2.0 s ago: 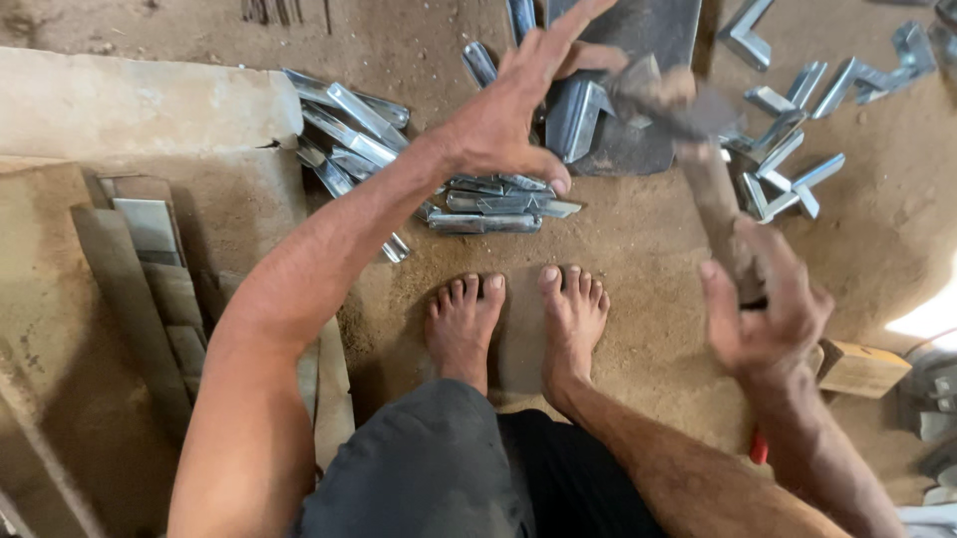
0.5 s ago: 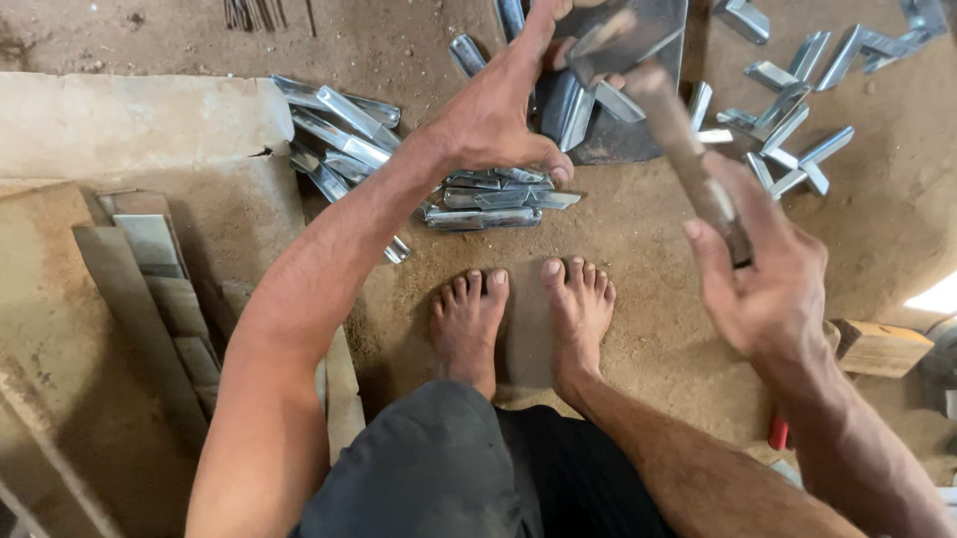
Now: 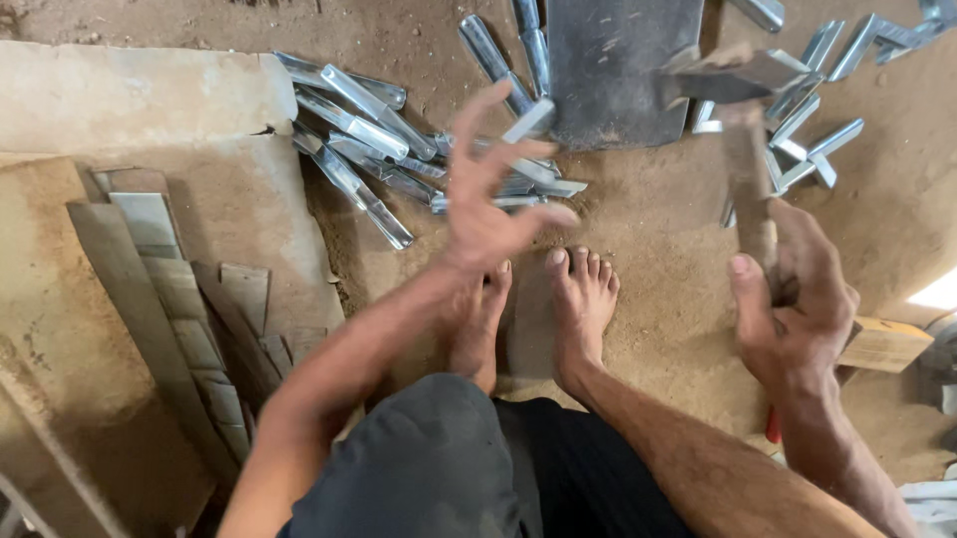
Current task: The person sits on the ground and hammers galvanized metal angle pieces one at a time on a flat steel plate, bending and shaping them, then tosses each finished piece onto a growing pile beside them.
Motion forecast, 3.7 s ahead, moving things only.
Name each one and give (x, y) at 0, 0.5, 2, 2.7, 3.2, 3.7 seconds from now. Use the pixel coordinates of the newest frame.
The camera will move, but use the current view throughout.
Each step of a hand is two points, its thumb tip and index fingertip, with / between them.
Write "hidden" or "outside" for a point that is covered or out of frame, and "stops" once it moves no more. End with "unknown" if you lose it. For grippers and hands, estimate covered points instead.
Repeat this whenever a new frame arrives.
wooden-handled steel hammer: (746, 157) (658, 216) (608, 280) (631, 242) stops
galvanized metal angle piece: (529, 131) (547, 121) hidden (729, 104) stops
galvanized metal angle piece: (493, 63) (493, 63) (493, 63) (616, 218) (618, 248) (596, 234)
left hand: (581, 192)/(556, 126) (567, 161)/(546, 87) unknown
right hand: (743, 254)/(783, 204) (693, 303)/(715, 264) (637, 322)/(644, 299) (578, 258)/(600, 212) (585, 266)/(595, 258) (600, 293)/(605, 254)

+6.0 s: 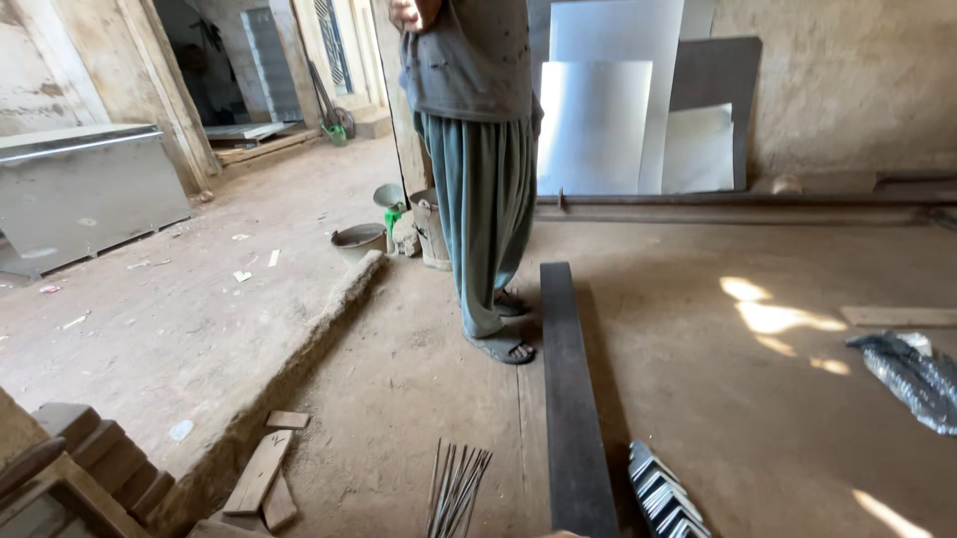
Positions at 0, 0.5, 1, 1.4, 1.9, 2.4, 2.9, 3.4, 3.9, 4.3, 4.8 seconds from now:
left hand: outside/(593, 526) outside outside outside outside outside outside outside outside outside outside

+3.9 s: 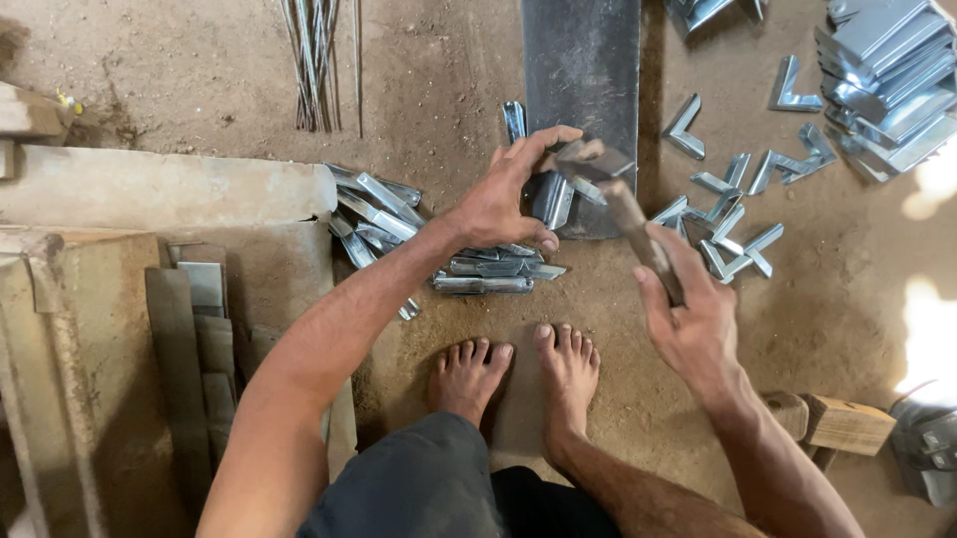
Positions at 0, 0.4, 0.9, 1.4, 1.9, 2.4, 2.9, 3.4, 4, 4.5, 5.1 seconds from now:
wooden-handled steel hammer: (628, 214) (668, 240) (667, 225) (749, 253) (646, 231) (675, 201) (654, 226) (580, 268) (619, 272) (601, 295) (634, 328)
galvanized metal angle piece: (559, 196) (555, 201) (555, 202) (564, 186) (557, 196) (559, 198) (551, 196) (560, 243) (530, 229) (530, 222) (512, 224)
left hand: (566, 258)/(581, 124) (561, 267)/(581, 118) (549, 262)/(585, 146) (605, 217)/(574, 106) (557, 263)/(587, 117) (553, 258)/(577, 121) (555, 259)/(558, 155) (548, 248)/(536, 197) (538, 253)/(518, 195) (554, 261)/(540, 183) (508, 227)/(502, 179)
right hand: (646, 285)/(662, 240) (656, 307)/(682, 269) (663, 302)/(680, 274) (683, 333)/(719, 310) (639, 295)/(656, 265) (660, 272)/(673, 226) (670, 292)/(687, 246) (636, 348)/(641, 310) (648, 325)/(654, 285) (627, 342)/(628, 310) (657, 355)/(674, 328)

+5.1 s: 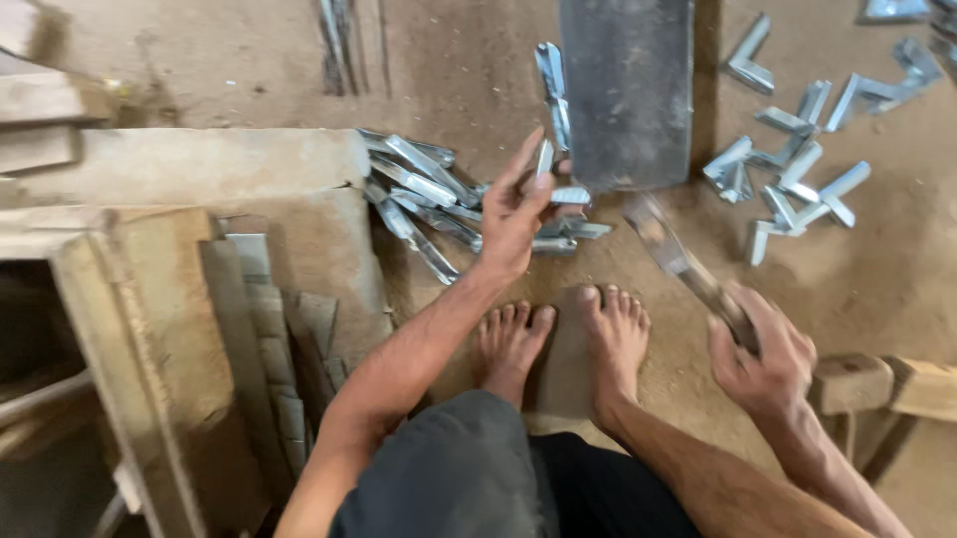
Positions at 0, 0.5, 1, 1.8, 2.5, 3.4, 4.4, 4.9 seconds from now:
wooden-handled steel hammer: (691, 272) (649, 314) (705, 343) (705, 343) hidden hidden (650, 253) (635, 228)
galvanized metal angle piece: (552, 179) (614, 195) (744, 112) stops
galvanized metal angle piece: hidden hidden hidden (535, 242) (579, 244) (610, 272) (577, 170) (579, 171)
left hand: (547, 181)/(540, 129) (598, 166)/(636, 148) (485, 231)/(495, 192) (530, 243)/(508, 200) (576, 211)/(588, 207) (602, 306)/(618, 232) (582, 208)/(567, 133) (589, 205)/(571, 127)
right hand: (713, 312)/(732, 282) (645, 337)/(645, 322) (656, 313)/(655, 295) (559, 269)/(556, 241) (596, 282)/(609, 253) (619, 302)/(601, 307) (676, 316)/(702, 284) (669, 291)/(680, 258)

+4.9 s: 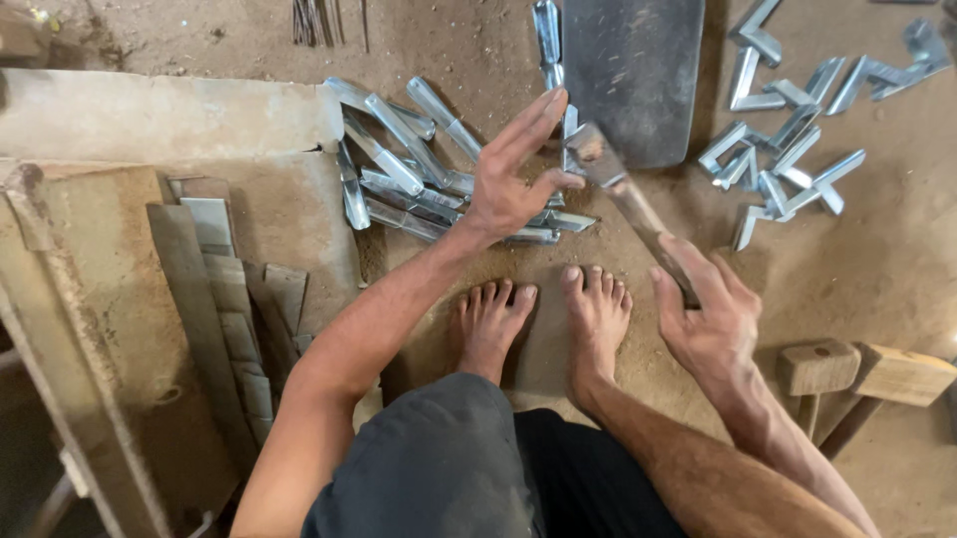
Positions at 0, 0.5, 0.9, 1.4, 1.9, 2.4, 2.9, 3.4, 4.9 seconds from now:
wooden-handled steel hammer: (632, 205) (642, 200) (741, 206) (760, 192) (765, 184) (756, 153) (711, 121) (727, 128) (742, 145)
galvanized metal angle piece: (571, 142) (572, 144) (629, 68) (612, 188) (616, 90) (612, 109) stops
left hand: (579, 179)/(566, 91) (579, 180)/(562, 88) (630, 144)/(634, 7) (619, 236)/(626, 160) (596, 197)/(609, 36) (608, 201)/(633, 27) (599, 201)/(632, 31) (596, 196)/(641, 11) (596, 187)/(608, 17)
right hand: (657, 272)/(670, 238) (671, 272)/(683, 236) (718, 284)/(770, 250) (775, 309)/(812, 246) (776, 285)/(817, 229) (760, 261)/(801, 224) (725, 231)/(755, 190) (718, 223)/(744, 184) (730, 211)/(746, 197)

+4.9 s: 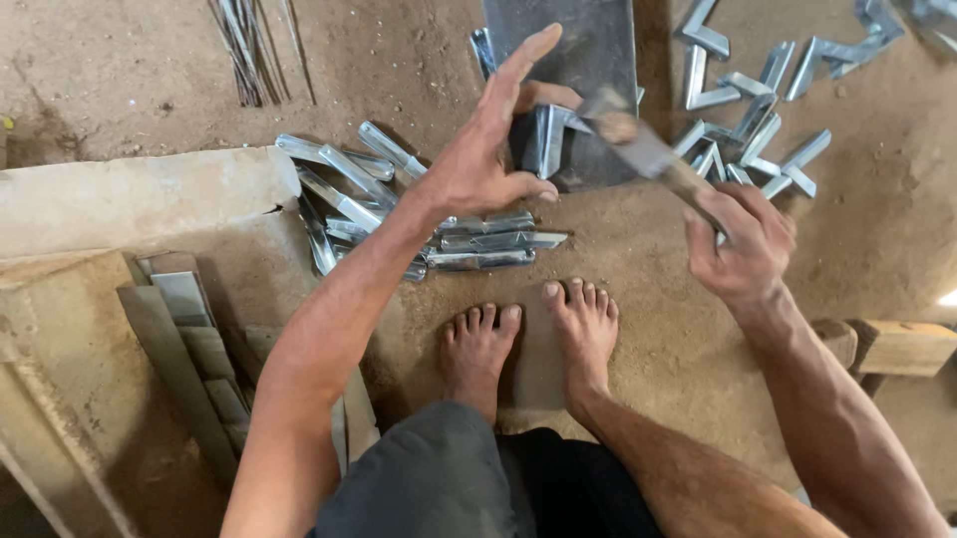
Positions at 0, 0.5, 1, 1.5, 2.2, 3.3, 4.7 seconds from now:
wooden-handled steel hammer: (670, 172) (675, 186) (673, 153) (674, 201) (601, 226) (624, 224) hidden
galvanized metal angle piece: (553, 134) (550, 142) (558, 135) (513, 190) (520, 152) (515, 169) (749, 256)
galvanized metal angle piece: (393, 152) (393, 152) (393, 152) (393, 152) (393, 152) (393, 152) (553, 260)
left hand: (557, 205)/(539, 42) (547, 211)/(556, 53) (550, 218)/(564, 38) (548, 237)/(529, 183) (556, 192)/(514, 108) (544, 193)/(493, 106) (546, 197)/(559, 180)
right hand: (695, 212)/(707, 198) (682, 248)/(707, 213) (683, 242)/(697, 196) (694, 276)/(718, 231) (649, 284)/(643, 247) (664, 289)/(669, 253) (578, 270)/(585, 240)

